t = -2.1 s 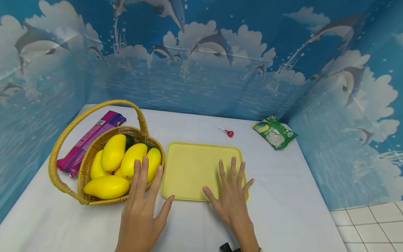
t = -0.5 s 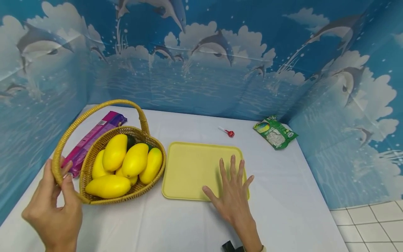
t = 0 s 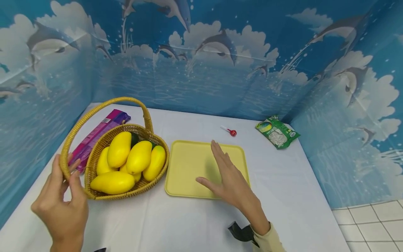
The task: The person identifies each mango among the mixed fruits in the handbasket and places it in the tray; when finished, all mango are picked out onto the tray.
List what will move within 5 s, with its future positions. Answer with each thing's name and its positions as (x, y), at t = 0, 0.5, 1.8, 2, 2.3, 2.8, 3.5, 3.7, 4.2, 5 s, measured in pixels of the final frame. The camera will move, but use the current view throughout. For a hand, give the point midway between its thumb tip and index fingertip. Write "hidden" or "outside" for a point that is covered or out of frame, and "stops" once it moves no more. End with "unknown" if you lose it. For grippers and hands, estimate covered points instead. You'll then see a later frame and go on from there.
yellow mango: (139, 157) (139, 157) (137, 157) (137, 157) (137, 157) (138, 156) (153, 146) (166, 143) (183, 136) (186, 143)
right hand: (211, 161) (181, 158) (148, 150) (148, 151) (147, 151) (150, 151) (168, 146) (179, 143) (194, 137) (196, 143)

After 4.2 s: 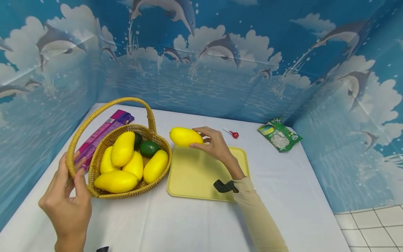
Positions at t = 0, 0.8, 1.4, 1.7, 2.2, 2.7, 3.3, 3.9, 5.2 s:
yellow mango: (186, 137) (189, 144) stops
right hand: (197, 138) (198, 144) (198, 145) (197, 145) (198, 146) (205, 141) (189, 149) (151, 159) (132, 145)

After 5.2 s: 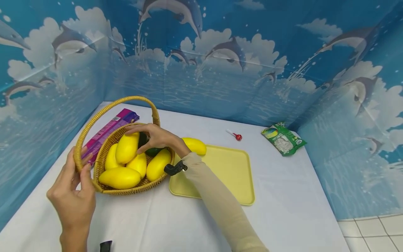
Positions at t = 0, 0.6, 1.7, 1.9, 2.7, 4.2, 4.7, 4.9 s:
yellow mango: (127, 147) (127, 149) (132, 149) (136, 149) (188, 162) (193, 164) stops
right hand: (137, 143) (138, 142) (143, 145) (148, 145) (198, 163) (200, 165) stops

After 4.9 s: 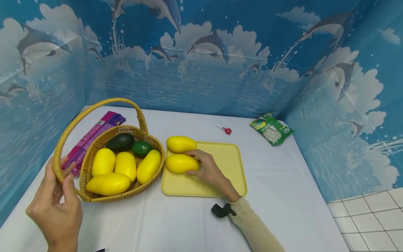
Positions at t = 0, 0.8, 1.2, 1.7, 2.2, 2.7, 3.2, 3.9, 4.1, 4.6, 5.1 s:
yellow mango: (108, 184) (108, 184) (108, 184) (108, 184) (108, 184) (108, 184) (108, 184) (107, 185) (108, 185) (111, 182) (125, 175)
right hand: (191, 164) (190, 164) (191, 164) (197, 161) (174, 160) (136, 170) (117, 182) (116, 184) (117, 185) (123, 182) (138, 176)

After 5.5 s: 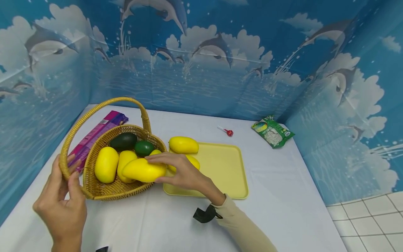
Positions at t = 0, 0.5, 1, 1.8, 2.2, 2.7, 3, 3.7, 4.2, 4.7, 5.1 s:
yellow mango: (145, 170) (159, 172) (171, 176) (182, 183) (181, 183) (182, 184) (182, 184) (184, 192) stops
right hand: (157, 172) (171, 175) (184, 180) (194, 186) (193, 187) (194, 188) (194, 188) (194, 184) (171, 167) (129, 160) (113, 159)

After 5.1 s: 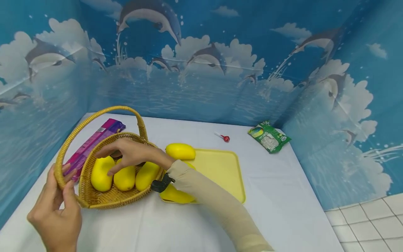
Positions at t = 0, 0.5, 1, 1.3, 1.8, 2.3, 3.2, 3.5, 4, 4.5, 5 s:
yellow mango: (103, 174) (104, 173) (102, 177) (102, 178) (102, 178) (102, 183) (110, 174) (124, 168) (158, 156) (199, 151) (215, 155)
right hand: (108, 166) (106, 167) (107, 169) (107, 168) (107, 168) (110, 171) (123, 166) (137, 160) (173, 149) (215, 146) (229, 150)

